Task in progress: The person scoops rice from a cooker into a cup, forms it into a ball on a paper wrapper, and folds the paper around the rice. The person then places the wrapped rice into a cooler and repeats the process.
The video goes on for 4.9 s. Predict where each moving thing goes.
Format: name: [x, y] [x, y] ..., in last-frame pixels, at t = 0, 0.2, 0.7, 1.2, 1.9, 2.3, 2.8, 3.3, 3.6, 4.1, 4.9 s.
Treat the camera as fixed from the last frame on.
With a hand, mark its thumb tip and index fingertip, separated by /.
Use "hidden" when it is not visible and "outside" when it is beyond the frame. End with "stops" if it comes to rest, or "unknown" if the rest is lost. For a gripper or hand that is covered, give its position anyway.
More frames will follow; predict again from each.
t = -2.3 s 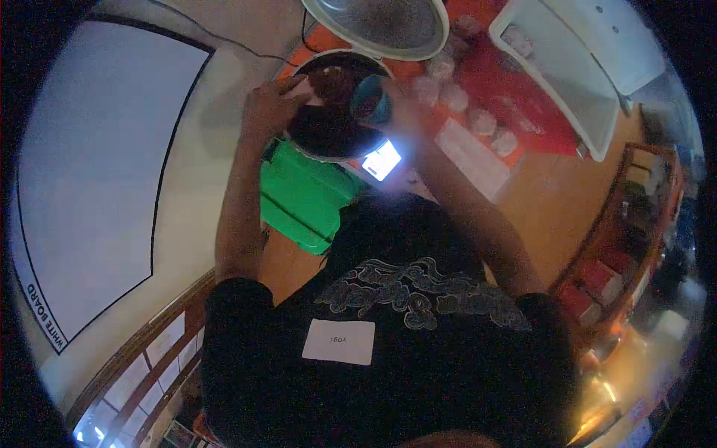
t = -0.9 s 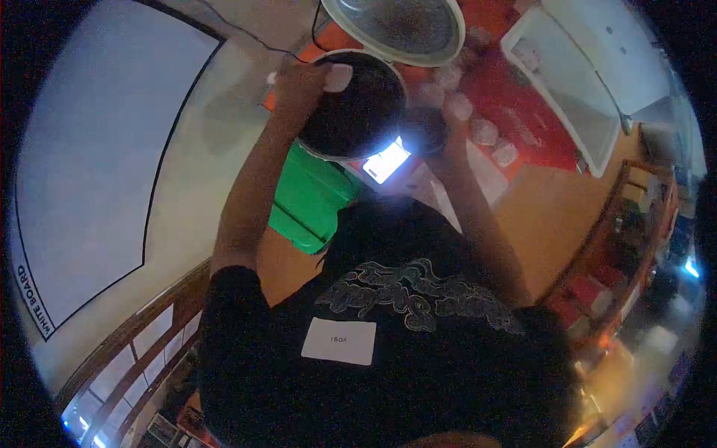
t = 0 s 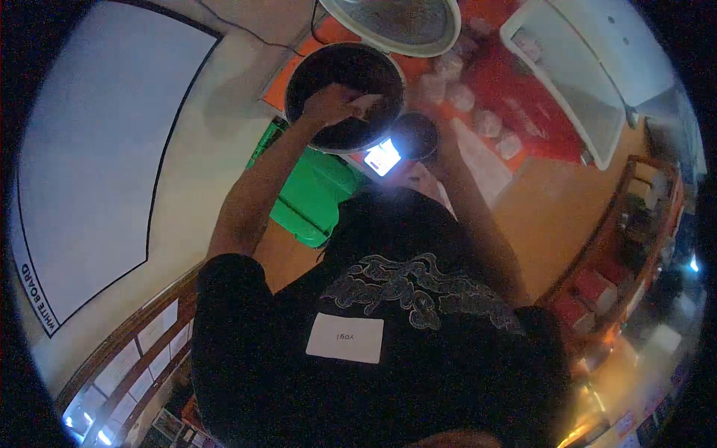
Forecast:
pale pink rice paddle: [358, 104] [353, 102] [312, 85] [308, 89] [325, 90] [332, 87] [337, 94] [313, 79] [337, 98] [348, 86] [309, 96]
small blue cup: [413, 137] [421, 125] [368, 92] [363, 88] [359, 94] [359, 84] [364, 89] [361, 83] [359, 88] [357, 72] [411, 86]
dark red rice ball: hidden hidden hidden [357, 81] [357, 93] [357, 82] [361, 87] [358, 81] hidden hidden [411, 83]
left hand: [358, 112]/[357, 97] [352, 111]/[353, 94] [298, 102]/[297, 78] [302, 116]/[300, 91] [307, 119]/[318, 100] [316, 114]/[321, 100] [316, 117]/[329, 105] [290, 108]/[302, 98] [308, 112]/[326, 98] [327, 110]/[336, 92] [304, 113]/[295, 97]
right hand: [428, 112]/[409, 114] [440, 105]/[417, 105] [381, 68]/[367, 67] [373, 72]/[359, 67] [378, 75]/[358, 73] [362, 90]/[362, 69] [367, 76]/[358, 72] [375, 55]/[356, 62] [356, 75]/[353, 66] [370, 60]/[362, 48] [442, 70]/[412, 64]

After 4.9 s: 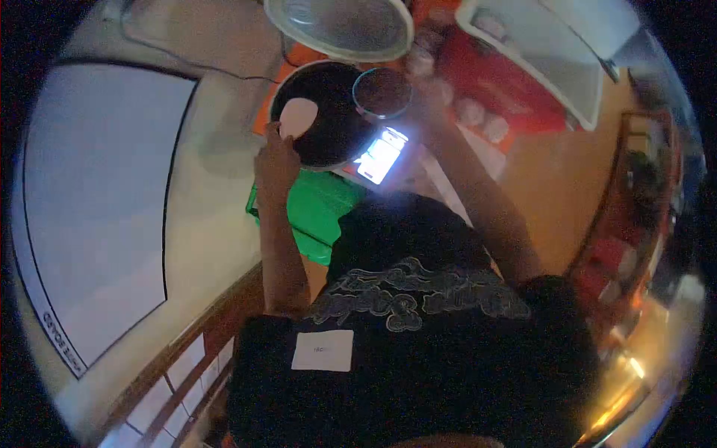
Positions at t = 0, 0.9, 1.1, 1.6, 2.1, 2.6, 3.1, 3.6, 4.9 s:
pale pink rice paddle: [294, 121] [310, 137] [310, 137] [310, 137] [318, 136] [328, 136] [321, 140] stops
small blue cup: [382, 94] [478, 184] [478, 184] [468, 190] [470, 190] [469, 192] [469, 192] [464, 193] [447, 178]
dark red rice ball: [382, 92] [478, 182] [478, 182] [468, 188] [470, 188] [469, 190] [469, 190] [462, 191] hidden
left hand: [290, 139]/[279, 126] [409, 181]/[406, 177] [407, 182]/[404, 177] [410, 170]/[411, 167] [322, 117]/[318, 105] [331, 119]/[328, 105] [408, 160]/[409, 151] [416, 153]/[413, 149] [433, 189]/[447, 156]
right hand: [407, 73]/[380, 73] [496, 185]/[478, 170] [497, 183]/[479, 170] [487, 185]/[467, 175] [489, 185]/[468, 174] [486, 187]/[466, 177] [488, 187]/[467, 175] [473, 191]/[459, 182] [438, 188]/[448, 167]

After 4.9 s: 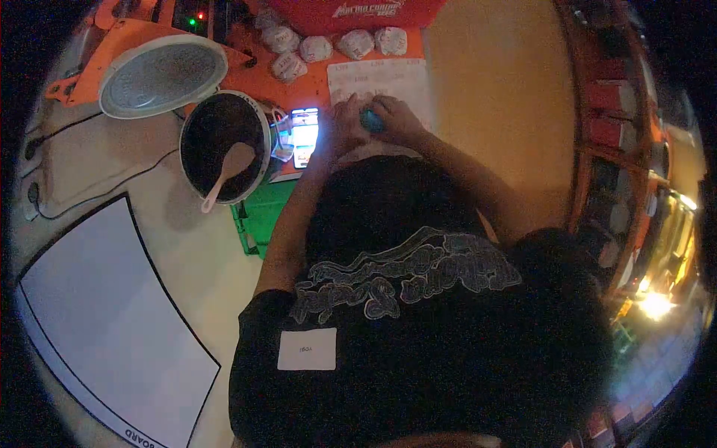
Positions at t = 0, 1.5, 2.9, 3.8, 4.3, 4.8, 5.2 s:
small blue cup: [372, 118] [312, 85] stops
left hand: [367, 137]/[358, 97] [323, 90]/[303, 74] [369, 132]/[361, 130] [376, 136]/[372, 133] [367, 132]/[364, 130] stops
right hand: [373, 132]/[367, 107] [410, 146]/[408, 135] [414, 143]/[415, 123] [421, 137]/[422, 127] [417, 133]/[416, 128] [419, 128]/[424, 125] [389, 149]/[382, 136]

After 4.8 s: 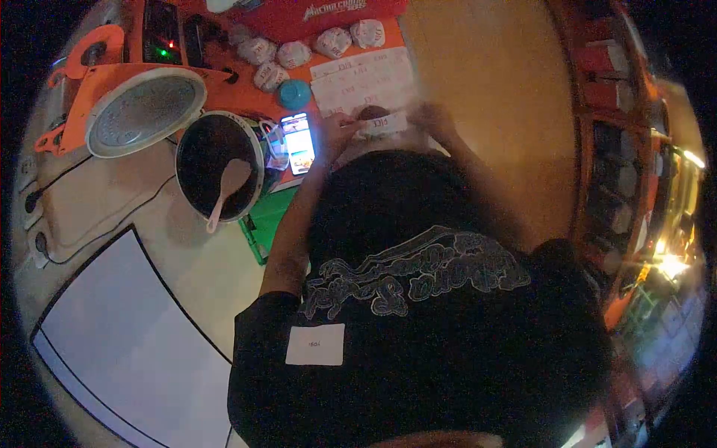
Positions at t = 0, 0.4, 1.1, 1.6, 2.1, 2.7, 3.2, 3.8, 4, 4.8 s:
white printed paper wrapper: [367, 101] [368, 100] [367, 105] [374, 104] [375, 126] [382, 130] [367, 124] [371, 130] [371, 132] [375, 123]
left hand: [363, 125]/[354, 124] [360, 124]/[351, 124] [325, 115]/[311, 105] [352, 82]/[347, 75] [364, 135]/[362, 128] [365, 139]/[364, 135] [345, 151]/[342, 146] [321, 123]/[314, 127] [358, 135]/[354, 130] [357, 136]/[356, 132]
right hand: [411, 116]/[415, 112] [382, 143]/[373, 131] [387, 154]/[376, 130] [386, 153]/[376, 130] [390, 149]/[378, 131] [431, 110]/[425, 102] [378, 134]/[372, 126] [383, 140]/[379, 132] [382, 143]/[378, 135] [394, 122]/[394, 113]

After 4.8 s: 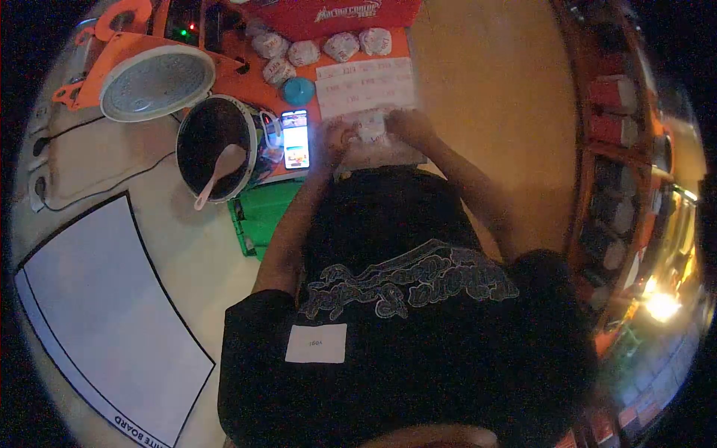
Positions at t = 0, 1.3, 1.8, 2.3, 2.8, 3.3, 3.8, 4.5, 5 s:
pale pink rice paddle: [223, 169] [223, 169] [223, 169] [223, 169] [223, 169] [223, 169] [223, 169] [221, 165] [211, 144]
small blue cup: [297, 91] [297, 91] [297, 91] [297, 91] [297, 91] [297, 91] [297, 91] [288, 95] [275, 145]
white printed paper wrapper: [371, 129] [369, 126] [359, 116] [357, 95] [363, 38] outside outside outside outside
left hand: [351, 138]/[351, 134] [357, 127]/[343, 127] [354, 128]/[342, 106] [334, 120]/[327, 106] [339, 107]/[319, 89] [323, 91]/[309, 84] [311, 100]/[306, 92] [214, 165]/[203, 158] [212, 148]/[213, 133]
right hand: [389, 129]/[390, 121] [382, 117]/[392, 111] [369, 106]/[367, 104] [348, 97]/[348, 96] [355, 52]/[348, 42] outside outside [285, 104]/[286, 99] [277, 166]/[253, 119]

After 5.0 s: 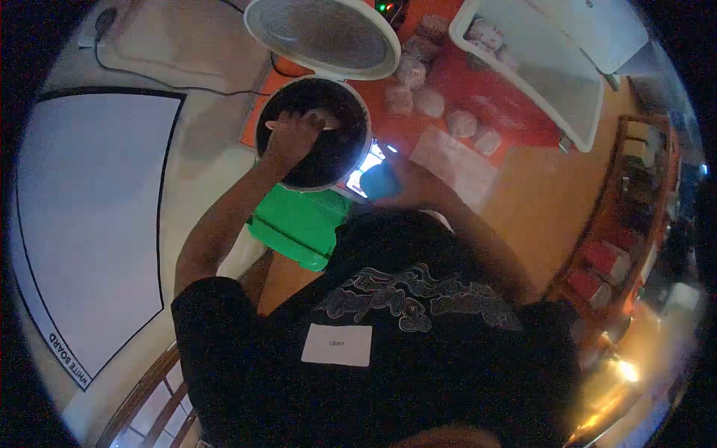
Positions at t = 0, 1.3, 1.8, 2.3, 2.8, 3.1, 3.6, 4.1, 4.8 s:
pale pink rice paddle: [308, 121] [307, 124] [306, 128] [314, 137] [289, 128] [300, 125] [266, 125] [295, 137] [312, 135]
small blue cup: [380, 183] [371, 195] [358, 200] [368, 185] [362, 134] [314, 118] [329, 119] [382, 172] [384, 155]
left hand: [312, 129]/[322, 116] [302, 132]/[300, 126] [324, 140]/[312, 131] [318, 137]/[321, 130] [280, 131]/[285, 122] [289, 146]/[293, 125] [256, 126]/[254, 120] [307, 140]/[294, 136] [302, 133]/[304, 126]
right hand: [377, 207]/[377, 145] [370, 220]/[378, 148] [360, 223]/[363, 166] [368, 205]/[371, 151] [351, 130]/[357, 117] [320, 105]/[310, 103] [339, 108]/[324, 102] [381, 179]/[379, 164] [395, 144]/[379, 138]

